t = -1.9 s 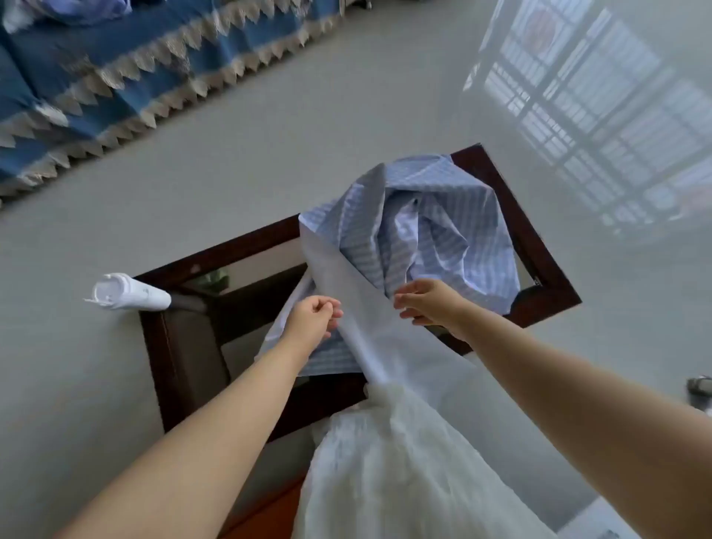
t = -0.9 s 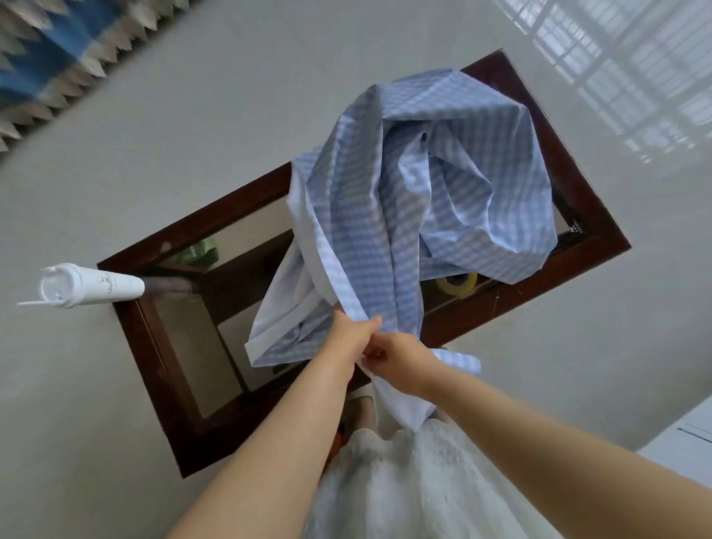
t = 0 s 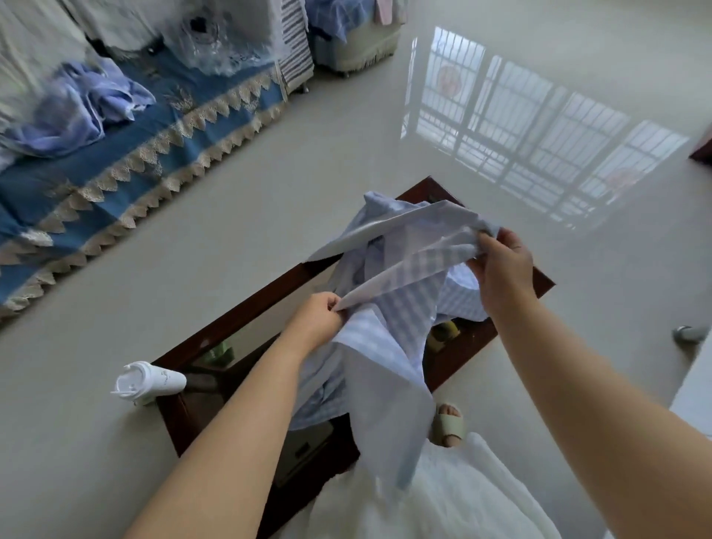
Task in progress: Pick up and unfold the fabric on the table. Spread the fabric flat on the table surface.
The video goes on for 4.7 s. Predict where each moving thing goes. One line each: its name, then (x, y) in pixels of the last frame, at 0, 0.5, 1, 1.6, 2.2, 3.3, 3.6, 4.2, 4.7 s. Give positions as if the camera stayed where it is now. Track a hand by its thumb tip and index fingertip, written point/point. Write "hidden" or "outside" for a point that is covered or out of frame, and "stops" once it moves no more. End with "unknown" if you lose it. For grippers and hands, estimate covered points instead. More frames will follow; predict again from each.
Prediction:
blue-and-white checked fabric: (395, 300) (502, 329) (647, 324) (579, 371) (605, 434) outside outside outside outside
left hand: (338, 316)/(341, 323) (496, 241)/(506, 250) (570, 374)/(575, 383) outside/(687, 394) outside outside outside outside outside
right hand: (478, 236)/(474, 224) (544, 353)/(531, 345) outside outside outside outside outside outside outside

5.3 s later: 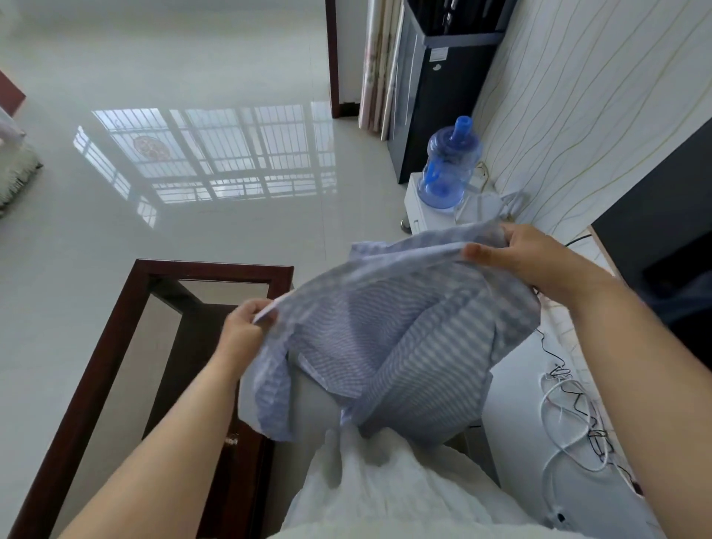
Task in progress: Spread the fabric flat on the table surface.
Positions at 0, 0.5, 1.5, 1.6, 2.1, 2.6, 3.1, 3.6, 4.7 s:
blue-and-white checked fabric: (395, 333) (425, 383) (447, 380) (452, 384) (475, 392) (494, 402) (472, 400) (460, 369) (447, 349)
left hand: (274, 319)/(281, 316) (411, 308)/(433, 305) (287, 348)/(296, 349) (282, 355)/(293, 353) (316, 320)/(326, 309) (504, 330)/(471, 328) (438, 346)/(415, 338) (295, 345)/(298, 343) (418, 289)/(422, 284)
right hand: (455, 250)/(455, 254) (435, 216)/(425, 248) (459, 278)/(470, 297) (464, 275)/(464, 292) (466, 308)/(452, 296) (451, 266)/(450, 282) (462, 352)/(470, 349) (462, 293)/(475, 303) (432, 251)/(451, 257)

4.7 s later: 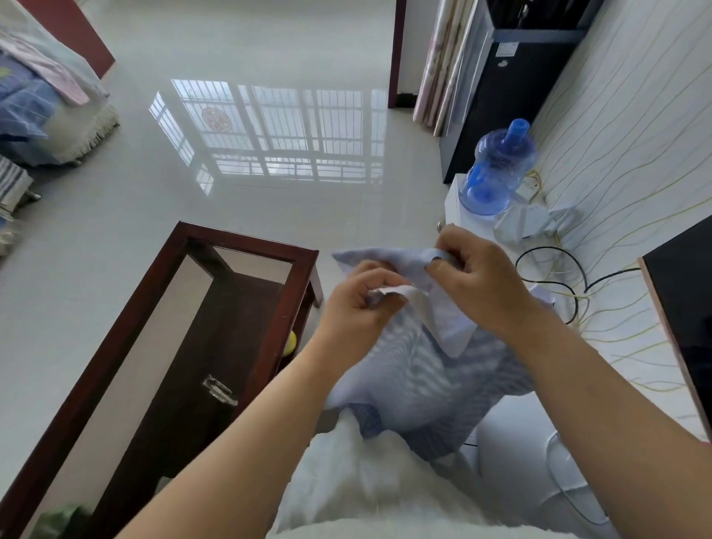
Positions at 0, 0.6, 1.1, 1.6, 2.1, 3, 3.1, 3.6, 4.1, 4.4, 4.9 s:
blue-and-white checked fabric: (423, 361) (414, 376) (400, 373) (381, 361) (361, 363) (365, 331) (375, 311) (407, 298) (444, 291) (442, 280) (397, 283)
left hand: (405, 293)/(410, 289) (389, 294)/(392, 290) (385, 306)/(396, 298) (373, 278)/(372, 288) (373, 278)/(363, 249) (360, 184)/(367, 210) (360, 129)/(368, 156) (327, 28)/(357, 56) (248, 52)/(280, 87) (284, 60)/(313, 68) (244, 66)/(268, 65)
right hand: (429, 257)/(446, 266) (417, 253)/(422, 272) (417, 242)/(440, 275) (405, 280)/(409, 279) (369, 294)/(397, 280) (388, 285)/(413, 282) (416, 272)/(437, 279) (469, 267)/(484, 305) (543, 190)/(577, 197) (601, 181)/(601, 203) (556, 185)/(560, 198)

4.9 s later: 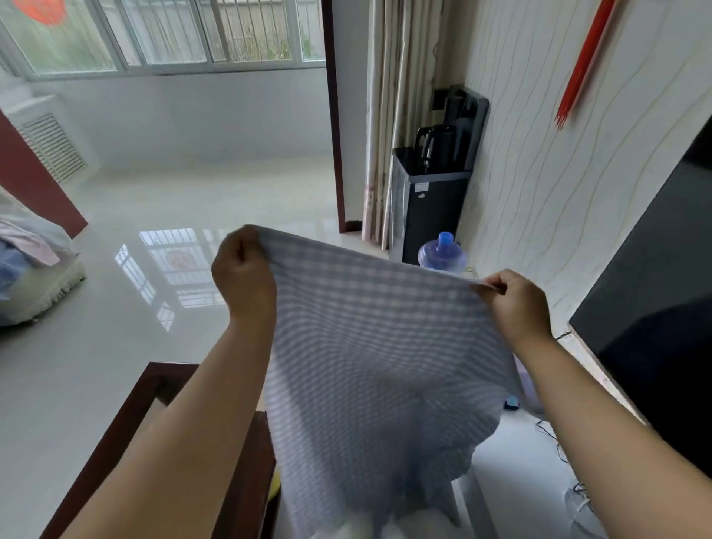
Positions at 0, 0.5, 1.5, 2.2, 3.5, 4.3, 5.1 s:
blue-and-white checked fabric: (378, 372) (360, 388) (362, 416) (379, 446) (362, 366) (376, 348) (378, 336)
left hand: (250, 238)/(266, 235) (239, 261)/(253, 255) (219, 295)/(233, 301) (380, 336)/(367, 344) (218, 261)/(232, 275) (242, 237)/(249, 251) (225, 213)/(237, 225)
right hand: (471, 281)/(477, 288) (458, 313)/(470, 323) (432, 342)/(443, 352) (388, 338)/(393, 346) (556, 257)/(542, 251) (584, 265)/(555, 265) (541, 242)/(542, 250)

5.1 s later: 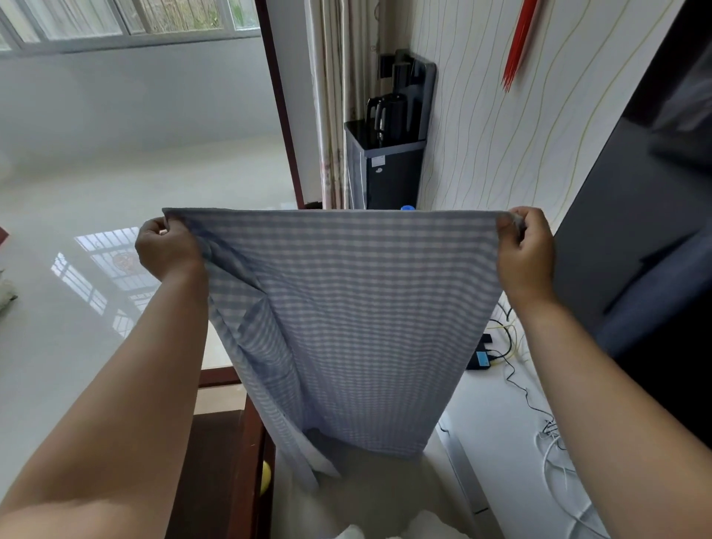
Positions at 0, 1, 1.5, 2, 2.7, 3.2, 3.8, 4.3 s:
blue-and-white checked fabric: (350, 328) (339, 341) (340, 335) (342, 354) (334, 341) (339, 314) (349, 306) (333, 310)
left hand: (163, 213)/(180, 226) (293, 213)/(309, 243) (299, 250)/(304, 255) (280, 265)/(296, 268) (253, 249)/(264, 243) (241, 205)/(244, 189) (209, 227)/(213, 220) (187, 208)/(190, 204)
right hand: (503, 214)/(504, 221) (332, 266)/(319, 273) (309, 277)/(306, 276) (282, 264)/(296, 258) (383, 286)/(398, 282) (414, 216)/(428, 214) (404, 199)/(427, 197) (393, 272)/(397, 263)

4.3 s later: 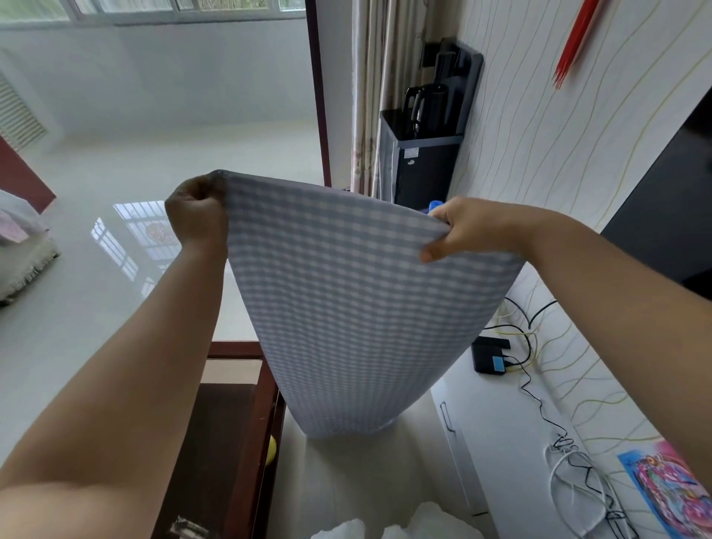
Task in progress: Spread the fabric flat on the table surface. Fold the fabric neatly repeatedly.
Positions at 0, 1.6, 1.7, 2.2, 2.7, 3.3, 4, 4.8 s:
blue-and-white checked fabric: (356, 295) (326, 235) (312, 242) (190, 338) (170, 454) (196, 501) (188, 536) (188, 536)
left hand: (223, 180)/(227, 176) (216, 147)/(212, 136) (195, 158)/(193, 148) outside/(14, 337) outside outside outside (131, 535)/(110, 533)
right hand: (421, 261)/(426, 253) (375, 138)/(394, 150) (355, 166)/(374, 174) (228, 335)/(236, 335) outside outside outside (215, 524)/(210, 506)

